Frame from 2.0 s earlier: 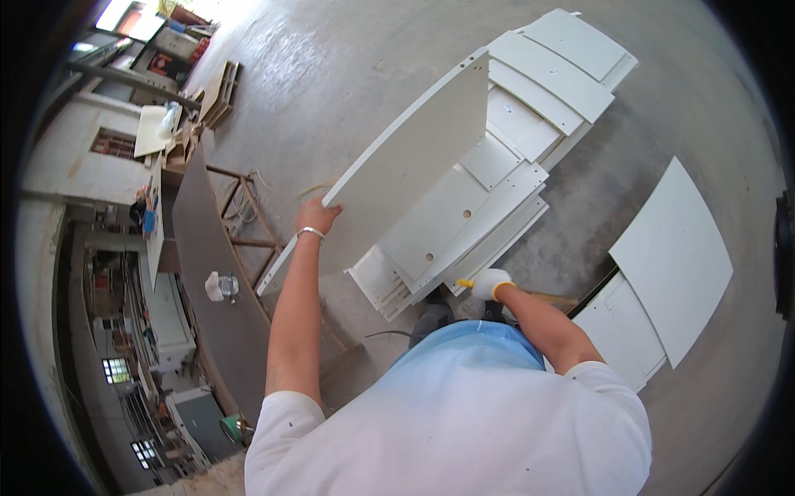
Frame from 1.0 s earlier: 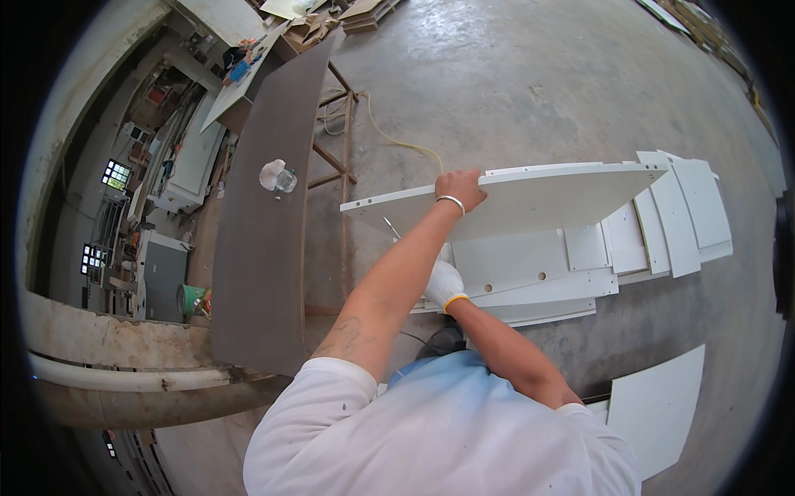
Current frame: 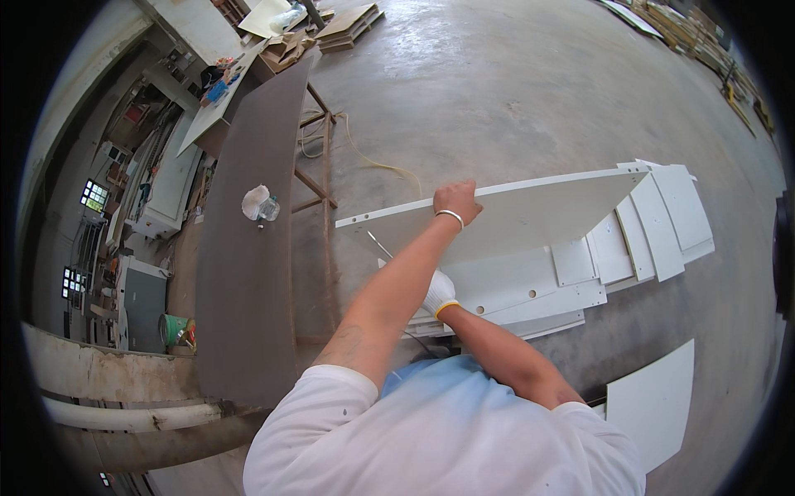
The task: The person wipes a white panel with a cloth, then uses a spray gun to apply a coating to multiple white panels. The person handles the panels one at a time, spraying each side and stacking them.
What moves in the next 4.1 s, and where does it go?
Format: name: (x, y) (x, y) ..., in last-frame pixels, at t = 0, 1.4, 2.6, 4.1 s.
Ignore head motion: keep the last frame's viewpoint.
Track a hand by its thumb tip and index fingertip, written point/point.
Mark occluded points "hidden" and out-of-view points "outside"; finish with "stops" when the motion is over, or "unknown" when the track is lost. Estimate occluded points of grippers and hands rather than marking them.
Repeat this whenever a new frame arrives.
large white panel: (503, 227) (522, 213) (533, 219) (505, 217)
yellow spray gun with hose: (383, 248) (628, 244) (572, 274) (495, 279)
left hand: (480, 207)/(468, 193) (482, 203)/(470, 191) (467, 208)/(445, 200) (488, 196)/(485, 183)
right hand: (406, 282)/(411, 281) (614, 245)/(614, 252) (565, 282)/(563, 282) (493, 277)/(492, 287)

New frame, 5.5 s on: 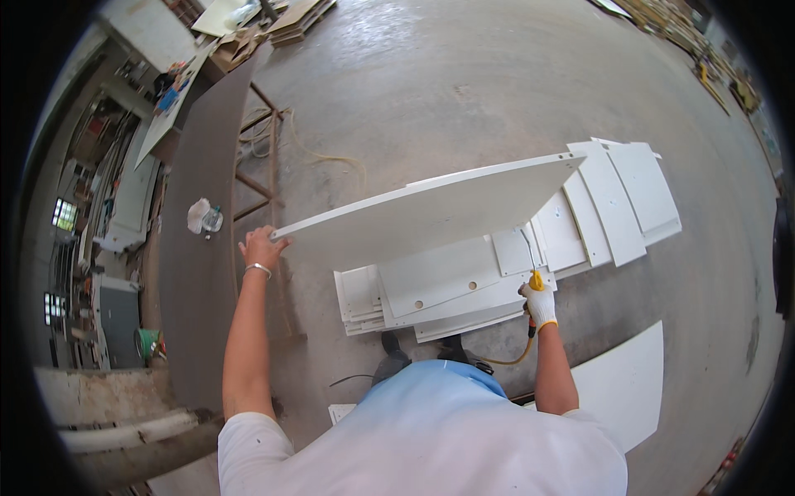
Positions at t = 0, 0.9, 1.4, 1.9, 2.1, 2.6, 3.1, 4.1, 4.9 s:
large white panel: (429, 221) (414, 226) (394, 252) (415, 293) (413, 291) (406, 297) (408, 294) (397, 297) (352, 310)
yellow spray gun with hose: (537, 281) (438, 353) (472, 372) (511, 374) (502, 383) (499, 388) (511, 375) (531, 351) (474, 306)
left hand: (294, 240)/(278, 235) (318, 260)/(315, 245) (324, 287)/(323, 278) (332, 335)/(336, 330) (333, 341)/(338, 336) (329, 349)/(334, 345) (321, 332)/(325, 329) (310, 315)/(310, 318) (271, 339)/(277, 348)
right hand: (520, 287)/(522, 294) (429, 356)/(435, 356) (461, 369)/(461, 372) (494, 372)/(493, 377) (485, 381)/(485, 384) (490, 392)/(490, 402) (459, 407)/(465, 408) (519, 347)/(516, 357) (457, 309)/(453, 305)

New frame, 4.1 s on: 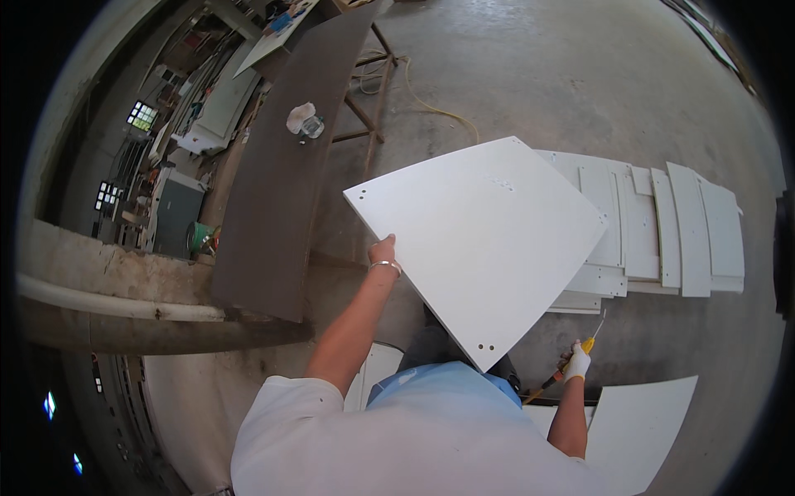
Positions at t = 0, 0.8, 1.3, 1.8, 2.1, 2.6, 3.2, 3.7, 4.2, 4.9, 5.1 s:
large white panel: (484, 242) (417, 245) (303, 294) (295, 325) (315, 316) (319, 309) (294, 278) (294, 253) (288, 247) (282, 223) (291, 219)
yellow spray gun with hose: (588, 346) (551, 278) (460, 261) (431, 259) (480, 252) (428, 289) (400, 242) (370, 259) (382, 269) (415, 318) (469, 328)
left hand: (393, 231)/(390, 237) (340, 247)/(342, 259) (282, 365)/(295, 379) (299, 406)/(315, 415) (292, 400)/(307, 407) (284, 394)/(297, 399) (265, 359)/(276, 364) (282, 335)/(294, 341) (286, 333)/(299, 339) (342, 281)/(349, 266) (335, 275)/(338, 261)
right hand: (578, 338)/(572, 347) (535, 275)/(531, 271) (443, 273)/(449, 269) (425, 272)/(425, 269) (476, 265)/(480, 268) (429, 298)/(436, 298) (394, 252)/(397, 254) (365, 272)/(373, 271) (383, 279)/(386, 276) (419, 326)/(419, 323) (469, 338)/(470, 334)

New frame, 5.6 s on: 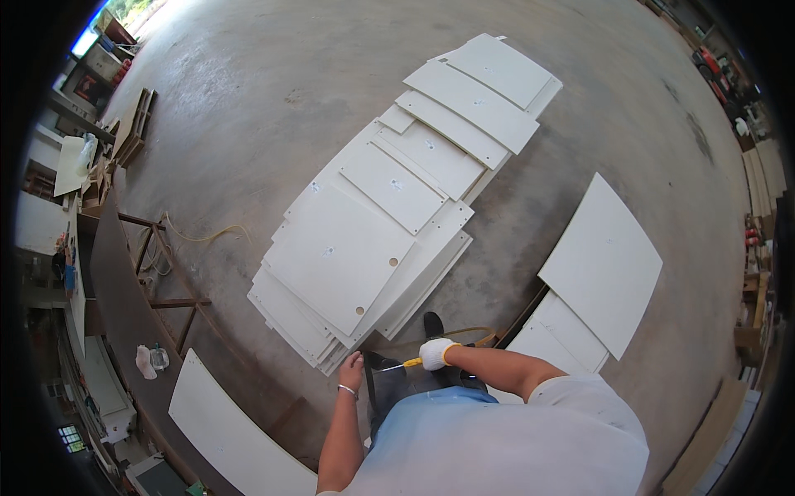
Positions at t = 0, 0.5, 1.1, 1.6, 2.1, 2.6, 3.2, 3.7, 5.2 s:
yellow spray gun with hose: (414, 362) (442, 349) (447, 308) (438, 327) (434, 366) (438, 355) (432, 363) (410, 327) (350, 380)
white panel with two large holes: (335, 254) (335, 254) (335, 254) (335, 254) (334, 260) (333, 273) (329, 267) (334, 225) (236, 482)
left hand: (357, 361)/(357, 356) (369, 349)/(372, 351) (361, 359)/(365, 360) (357, 333)/(360, 340) (358, 328)/(350, 339) (330, 331)/(325, 339) (329, 306)/(341, 308) (304, 259)/(311, 251) (278, 487)/(276, 483)
right hand: (427, 363)/(430, 361) (450, 359)/(451, 357) (449, 311)/(455, 310) (433, 335)/(440, 334) (434, 367)/(438, 363) (439, 352)/(448, 352) (435, 357)/(443, 356) (415, 329)/(420, 330) (360, 390)/(368, 378)

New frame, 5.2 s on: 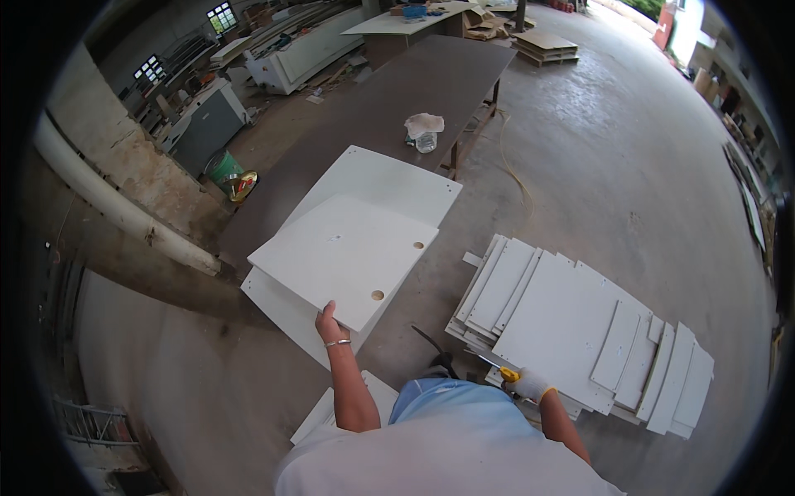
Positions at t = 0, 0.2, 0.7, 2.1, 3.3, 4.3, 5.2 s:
yellow spray gun with hose: (509, 373) (510, 384) (509, 414) (567, 458) (548, 428) (549, 418) (539, 421)
white panel with two large holes: (345, 254) (336, 245) (348, 246) (350, 238) stops
small grooved white panel: (616, 345) (616, 345) (616, 345) (601, 343) (543, 325) (401, 179) (406, 181)
left hand: (332, 301)/(332, 296) (322, 295)/(325, 294) (374, 314)/(371, 293) (557, 365)/(547, 352) (520, 347)/(509, 343) (402, 200)/(398, 203) (431, 217)/(410, 206)
right hand: (506, 386)/(513, 388) (505, 397)/(511, 398) (508, 425)/(505, 423) (564, 455)/(559, 456) (542, 431)/(543, 434) (538, 421)/(538, 425) (536, 428)/(534, 426)

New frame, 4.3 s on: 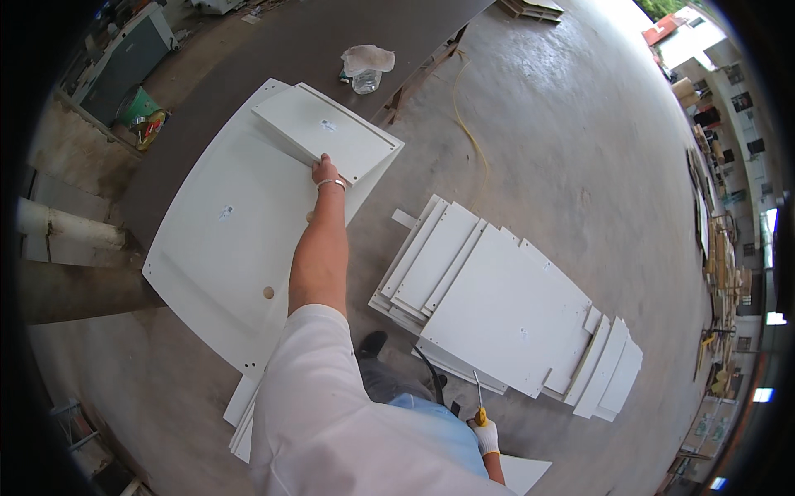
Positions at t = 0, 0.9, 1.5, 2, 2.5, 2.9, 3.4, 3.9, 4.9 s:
yellow spray gun with hose: (481, 417) (471, 421) (453, 434) (472, 422) (519, 450) (507, 458) (502, 463) (508, 452) (524, 482)
long white panel with label: (602, 367) (602, 367) (602, 367) (602, 367) (602, 367) (602, 367) (601, 372) (579, 377) (589, 402)
left hand: (324, 153)/(319, 155) (359, 176)/(335, 161) (337, 166)/(316, 165) (435, 344)/(433, 339) (510, 390)/(505, 389) (519, 421)/(514, 420) (564, 398)/(556, 400) (529, 392)/(521, 389) (574, 393)/(572, 391)
right hand: (470, 420)/(469, 423) (468, 429)/(466, 425) (453, 445)/(450, 442) (470, 438)/(465, 429) (517, 446)/(510, 448) (505, 456)/(498, 456) (504, 459)/(499, 459) (510, 451)/(502, 452) (520, 478)/(515, 477)

